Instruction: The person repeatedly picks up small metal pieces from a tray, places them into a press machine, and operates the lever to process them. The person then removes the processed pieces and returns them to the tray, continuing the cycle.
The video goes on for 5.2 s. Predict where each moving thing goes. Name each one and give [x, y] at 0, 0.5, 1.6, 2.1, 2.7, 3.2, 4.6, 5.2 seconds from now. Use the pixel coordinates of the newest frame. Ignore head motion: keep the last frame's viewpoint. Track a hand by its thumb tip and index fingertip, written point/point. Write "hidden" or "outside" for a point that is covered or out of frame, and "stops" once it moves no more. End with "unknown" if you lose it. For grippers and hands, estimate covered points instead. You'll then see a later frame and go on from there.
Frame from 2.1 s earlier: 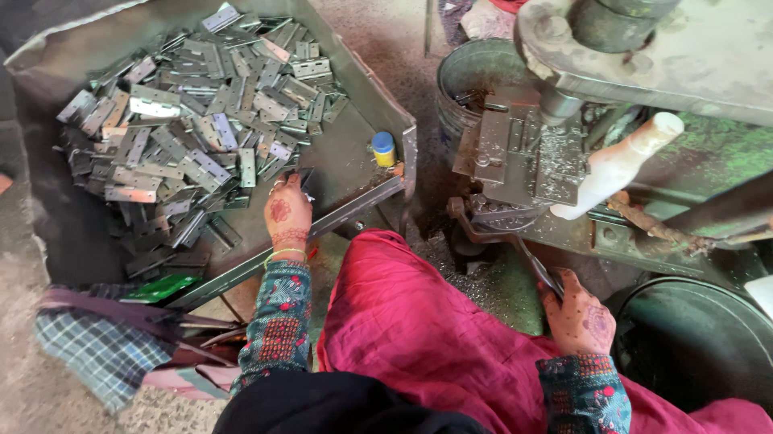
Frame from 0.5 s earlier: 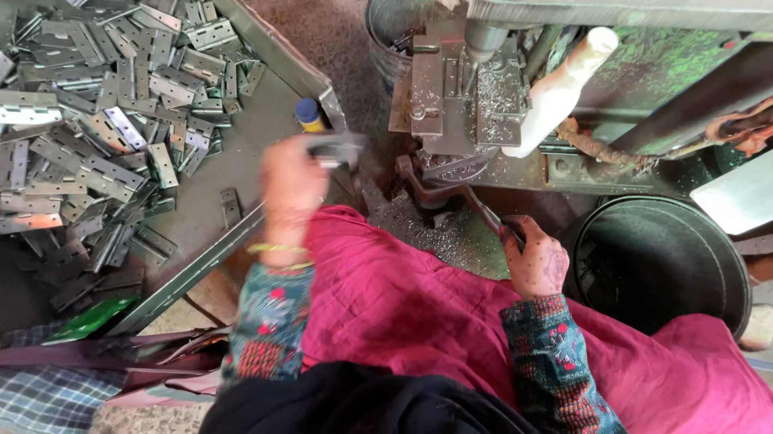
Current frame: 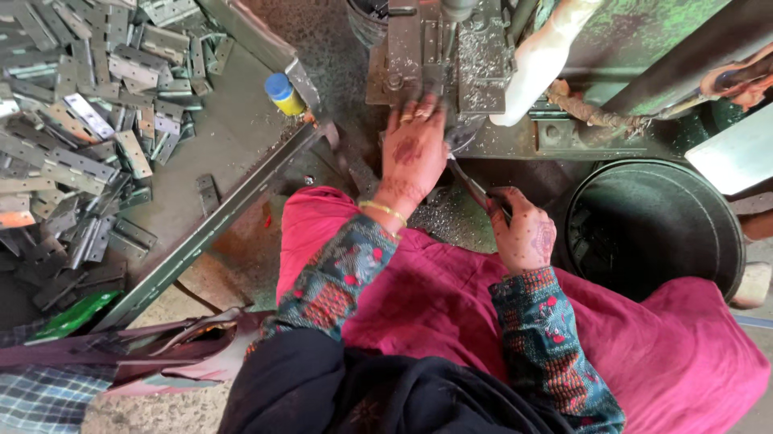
steel hinge: [429, 94] [429, 61] [425, 51] [422, 57] [422, 50] hidden [426, 34] [434, 57]
left hand: [437, 139]/[438, 111] [437, 98]/[432, 89] [433, 92]/[429, 84] [429, 96]/[425, 87] [429, 88]/[426, 82] [434, 63]/[432, 39] [434, 79]/[430, 54] [448, 90]/[446, 73]
right hand: [490, 203]/[495, 193] [492, 206]/[495, 192] [465, 218]/[482, 222] [473, 203]/[488, 191] [470, 206]/[486, 195] [466, 208]/[489, 201] [482, 206]/[497, 199] [478, 196]/[491, 187]

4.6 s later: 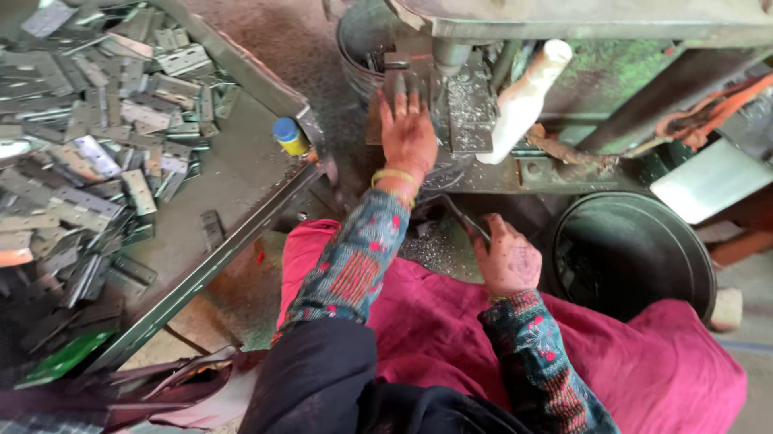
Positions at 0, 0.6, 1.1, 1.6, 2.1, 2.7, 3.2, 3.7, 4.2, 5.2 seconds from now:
bent metal press lever: [457, 211] [458, 211] [455, 214] [449, 220] [445, 218] [444, 216] [449, 217] [451, 219] [429, 203] [429, 198]
steel hinge: [418, 87] [426, 106] [421, 116] [414, 104] [414, 102] [412, 103] [415, 86] [418, 74] hidden hidden
left hand: [426, 125]/[422, 103] [439, 134]/[437, 120] [430, 151]/[427, 136] [424, 132]/[419, 123] [422, 130]/[416, 116] [419, 139]/[414, 126] [425, 122]/[418, 107] [423, 106]/[419, 95] [380, 185]/[381, 148] [211, 139]/[151, 141]
right hand: [475, 239]/[488, 232] [470, 230]/[482, 221] [470, 238]/[482, 227] [456, 252]/[477, 251] [456, 247]/[477, 250] [456, 250]/[472, 252] [463, 251]/[479, 244] [461, 252]/[479, 254] [465, 233]/[469, 219] [473, 227]/[476, 227]

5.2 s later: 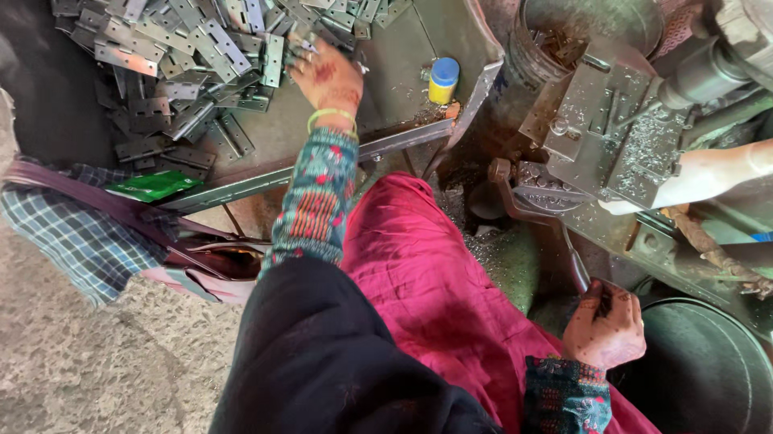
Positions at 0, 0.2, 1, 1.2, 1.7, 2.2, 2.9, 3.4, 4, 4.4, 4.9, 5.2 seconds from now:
bent metal press lever: [563, 234] [562, 236] [562, 237] [565, 243] [565, 242] [570, 242] [600, 261] [565, 248] [568, 245] [574, 246] [626, 271] [558, 257]
steel hinge: [304, 36] [308, 27] [354, 115] [365, 125] [363, 129] [366, 130] [367, 137] [364, 134] [367, 132] [364, 126] [366, 131] [358, 133]
steel hinge: hidden hidden [318, 103] [322, 111] [325, 117] [329, 115] [327, 123] [327, 123] [328, 119] [325, 113] [328, 116] [314, 123]
left hand: [363, 56]/[307, 30] [353, 43]/[318, 26] [346, 124]/[343, 114] [356, 135]/[352, 118] [352, 140]/[352, 122] [352, 139]/[354, 119] [354, 148]/[351, 129] [354, 148]/[350, 127] [355, 143]/[352, 128] [356, 139]/[352, 123] [345, 122]/[349, 134] [350, 139]/[342, 136]
right hand: [596, 287]/[597, 289] [596, 293]/[596, 296] [578, 289]/[590, 283] [574, 296]/[587, 287] [570, 297]/[584, 288] [570, 300]/[588, 287] [568, 318]/[609, 301] [578, 301]/[594, 291] [576, 302]/[596, 290] [574, 301]/[608, 281] [511, 316]/[510, 242] [566, 304]/[592, 285]

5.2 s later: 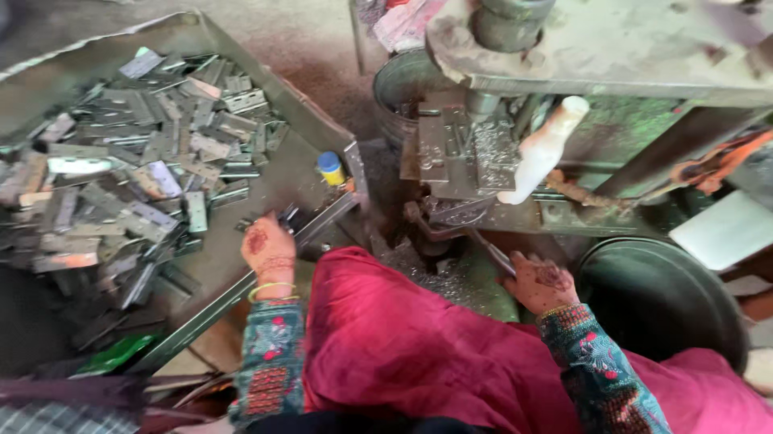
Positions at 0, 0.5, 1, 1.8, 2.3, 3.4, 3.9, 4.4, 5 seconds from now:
bent metal press lever: [478, 239] [494, 236] [484, 238] [477, 241] [483, 242] [488, 216] [475, 213] [487, 206] [482, 203]
steel hinge: [287, 217] [474, 161] [456, 143] [455, 124] [458, 117] [384, 164] [291, 212] hidden hidden
steel hinge: [248, 224] [272, 218] stops
left hand: [283, 224]/[276, 225] [467, 172]/[464, 149] [463, 172]/[459, 163] [461, 163]/[457, 154] [461, 152]/[457, 144] [383, 199]/[383, 163] [291, 220]/[263, 199] [322, 235]/[312, 190] [326, 240]/[323, 197]
right hand: [502, 272]/[513, 248] [505, 266]/[518, 251] [497, 270]/[514, 259] [486, 275]/[504, 277] [494, 274]/[510, 276] [530, 247]/[538, 234] [538, 219]/[538, 215] [542, 196]/[541, 193] [529, 197]/[527, 190]

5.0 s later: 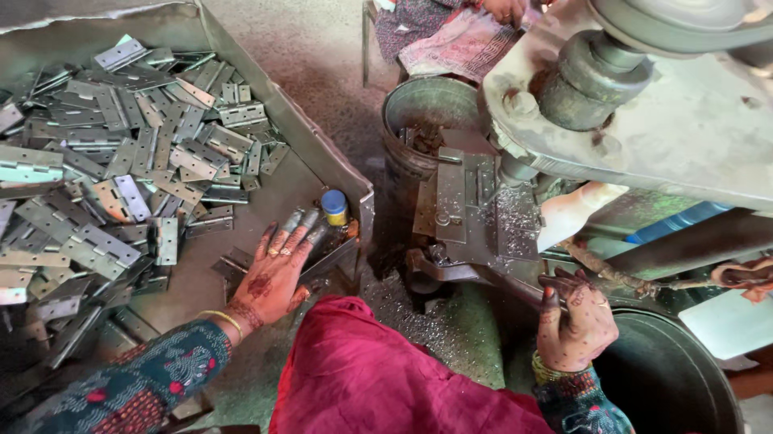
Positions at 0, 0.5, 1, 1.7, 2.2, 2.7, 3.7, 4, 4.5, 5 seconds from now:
bent metal press lever: [493, 277] [486, 267] [493, 276] [514, 295] [546, 324] [544, 318] [516, 295] [525, 298] [521, 298] [518, 296]
left hand: [305, 288]/[308, 238] [317, 297]/[324, 246] [324, 292]/[323, 228] [334, 309]/[331, 247] [330, 312]/[343, 263] [325, 303]/[342, 267] [334, 317]/[341, 268] [326, 300]/[338, 260] [330, 292]/[344, 256] [338, 308]/[343, 259]
right hand: [550, 286]/[549, 277] [564, 284]/[559, 276] [566, 294]/[566, 285] [585, 320]/[582, 316] [631, 357]/[619, 347] [628, 355]/[619, 347] [588, 316]/[588, 320] [597, 318]/[597, 320] [595, 322]/[592, 324] [590, 317]/[589, 317]

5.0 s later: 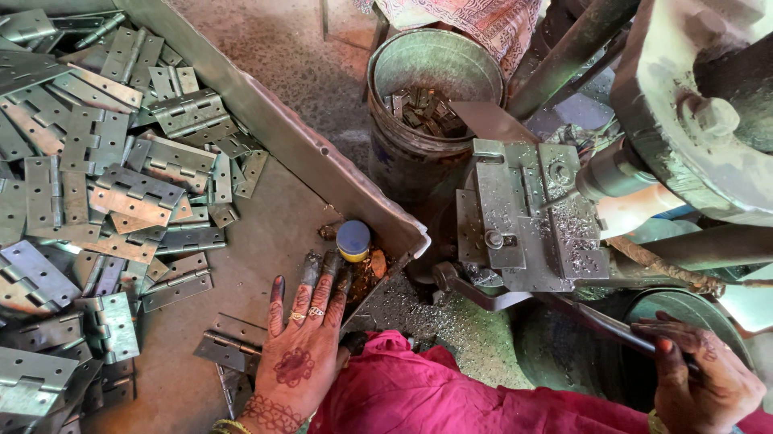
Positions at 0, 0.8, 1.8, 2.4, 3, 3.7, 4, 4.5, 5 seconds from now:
bent metal press lever: [562, 305] [562, 300] [567, 309] [549, 291] [569, 294] [558, 291] [559, 302] stops
left hand: [346, 352]/[341, 288] [345, 349]/[338, 286] [322, 331]/[307, 273] [299, 299]/[301, 250] [296, 300]/[295, 250] [304, 306]/[302, 254] [297, 312]/[297, 254] [304, 311]/[304, 257] [306, 308]/[305, 258]
right hand: [662, 333]/[655, 330] [665, 330]/[656, 327] [652, 326]/[639, 315] [611, 319]/[610, 306] [626, 333]/[629, 325] [608, 332]/[608, 323] [609, 338]/[608, 327] [616, 337]/[613, 324] [618, 338]/[613, 325]

